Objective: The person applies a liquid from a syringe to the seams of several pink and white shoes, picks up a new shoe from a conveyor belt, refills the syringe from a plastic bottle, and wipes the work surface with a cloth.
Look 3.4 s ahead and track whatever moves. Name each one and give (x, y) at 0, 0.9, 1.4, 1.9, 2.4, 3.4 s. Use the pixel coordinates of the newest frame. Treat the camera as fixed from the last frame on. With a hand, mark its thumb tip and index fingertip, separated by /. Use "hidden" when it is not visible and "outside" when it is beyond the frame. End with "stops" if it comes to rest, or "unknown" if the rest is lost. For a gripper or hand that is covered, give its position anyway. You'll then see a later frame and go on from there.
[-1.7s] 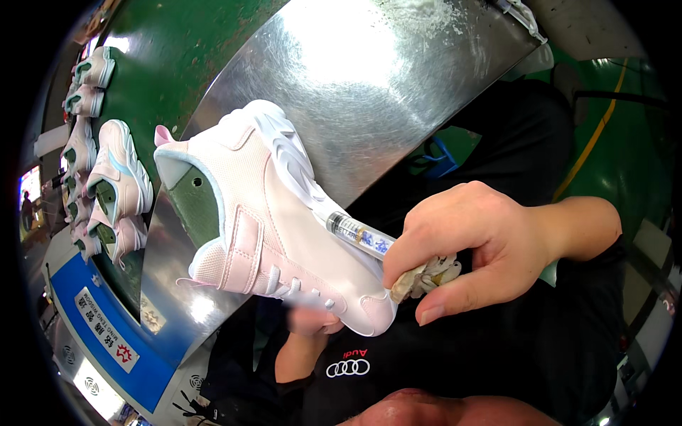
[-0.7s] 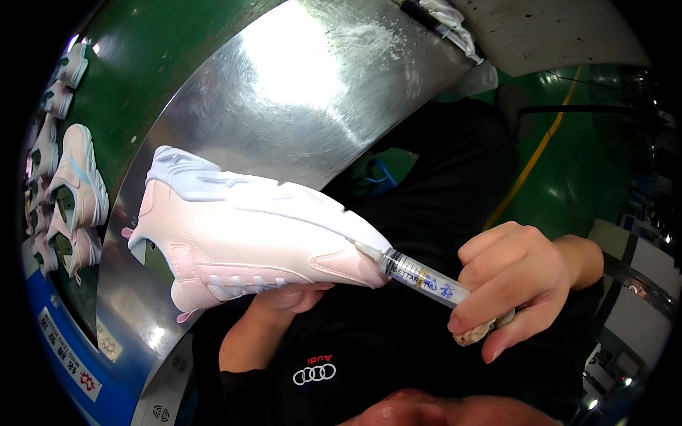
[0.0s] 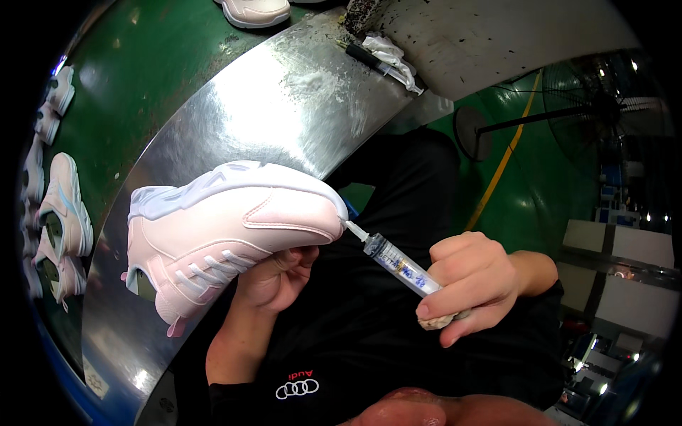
pink and white sneaker: (229, 234) (222, 212) (219, 209) (196, 279) (153, 66) (199, 11)
clear plastic syringe: (407, 271) (374, 266) (374, 265) (385, 172) (329, 138) (311, 223)
small white syringe nozzle: (355, 229) (346, 225) (347, 225) (369, 126) (313, 100) (276, 169)
left hand: (289, 257)/(286, 223) (262, 236)/(298, 200) (263, 233)/(301, 200) (237, 339)/(259, 294) (149, 135)/(170, 121) (267, 177)/(303, 172)
right hand: (442, 343)/(423, 314) (377, 301)/(375, 295) (379, 302)/(379, 294) (385, 233)/(386, 214) (347, 204)/(335, 171) (363, 256)/(337, 250)

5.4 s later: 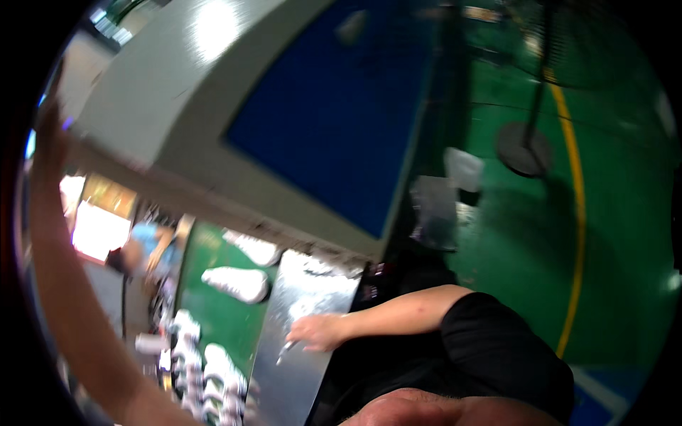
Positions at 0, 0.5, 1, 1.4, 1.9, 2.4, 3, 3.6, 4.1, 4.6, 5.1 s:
clear plastic syringe: (291, 343) (290, 341) (299, 322) (313, 342) (270, 403) (265, 403) (317, 385) (318, 385) (325, 389) (327, 389) (331, 390)
white plastic bottle: hidden hidden (106, 332) (239, 409) (280, 415) (278, 420) (290, 408) (282, 409) (279, 411) (276, 408) (272, 411)
right hand: (307, 350)/(291, 341) (309, 349)/(291, 338) (312, 338)/(294, 322) (317, 349)/(311, 340) (277, 408)/(263, 396) (274, 405)/(264, 399) (326, 391)/(319, 382) (331, 383)/(323, 372) (339, 389)/(339, 384) (342, 388)/(343, 382) (343, 388)/(352, 378)

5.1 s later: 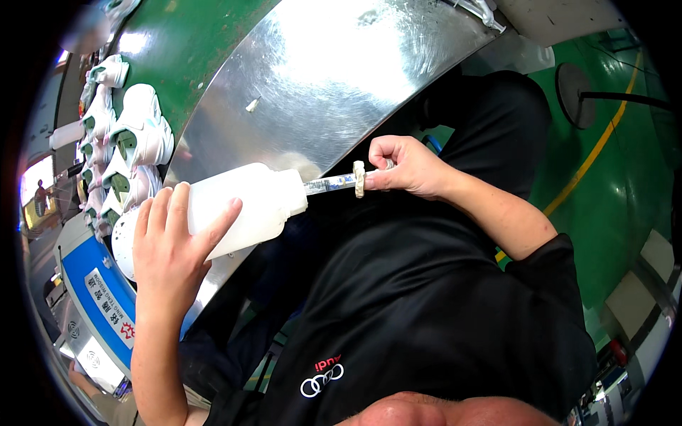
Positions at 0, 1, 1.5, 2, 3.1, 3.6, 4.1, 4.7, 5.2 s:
clear plastic syringe: (336, 183) (338, 187) (339, 185) (337, 187) (455, 79) (477, 74) (473, 76) (337, 113) (238, 182)
white plastic bottle: (215, 215) (209, 209) (205, 214) (200, 218) hidden hidden hidden hidden hidden
crumpled white cloth: (480, 10) (480, 10) (480, 10) (480, 10) (480, 10) (480, 10) (480, 10) (480, 10) outside
left hand: (197, 240)/(236, 200) (187, 223)/(248, 190) (182, 222)/(254, 191) (177, 220)/(256, 195) unknown
right hand: (363, 184)/(384, 170) (360, 193)/(355, 174) (356, 190)/(385, 189) (357, 191)/(392, 189) (486, 96)/(477, 130) (508, 101)/(478, 113) (506, 97)/(489, 126) (389, 150)/(379, 179) outside

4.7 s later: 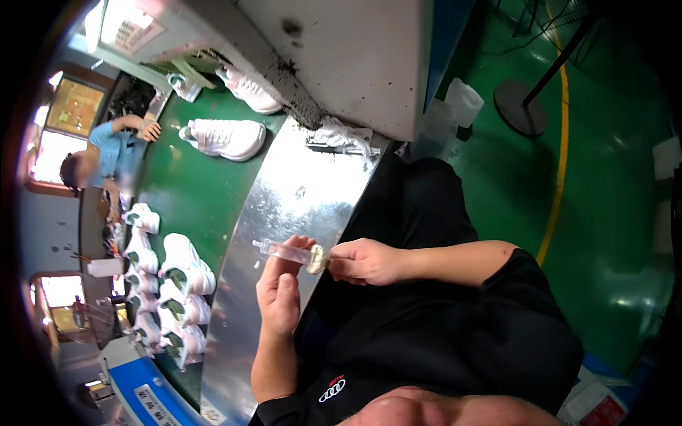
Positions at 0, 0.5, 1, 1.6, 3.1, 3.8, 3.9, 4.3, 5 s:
clear plastic syringe: (296, 255) (263, 299) (272, 296) (307, 277) (254, 295) (243, 315) (246, 316) (253, 322) (266, 323)
crumpled white cloth: (343, 135) (340, 128) (341, 126) (288, 220) (306, 256) (316, 167) (318, 154) stops
small white syringe nozzle: (260, 262) (260, 262) (260, 262) (260, 262) hidden hidden hidden hidden (269, 314)
left hand: (282, 271)/(290, 239) (256, 302)/(268, 289) (265, 297)/(278, 288) (303, 291)/(317, 267) (293, 265)/(286, 255) (248, 320)/(242, 311) (249, 321)/(244, 313) (258, 324)/(251, 316) (271, 328)/(259, 319)
right hand: (327, 263)/(336, 279) (346, 118)/(346, 119) (358, 122)/(357, 123) (297, 211)/(298, 204) (301, 234)/(284, 229) (301, 179)/(292, 169) (291, 224)/(286, 221) (265, 274)/(261, 271) (278, 312)/(268, 309)

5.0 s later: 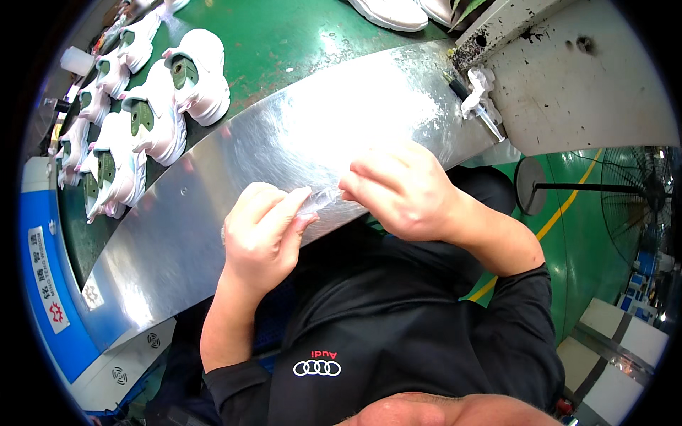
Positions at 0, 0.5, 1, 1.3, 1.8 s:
clear plastic syringe: (309, 203) (334, 203) (272, 139) (294, 122) (389, 60)
small white syringe nozzle: (342, 192) (304, 137) (250, 62) (277, 32) outside
left hand: (308, 214)/(305, 191) (324, 212)/(325, 193) (240, 120)/(299, 117) (252, 98)/(319, 106) (177, 111)/(208, 105)
right hand: (352, 196)/(350, 184) (372, 200)/(370, 189) (321, 251)/(276, 183) (322, 246)/(277, 185) (374, 160)/(379, 121)

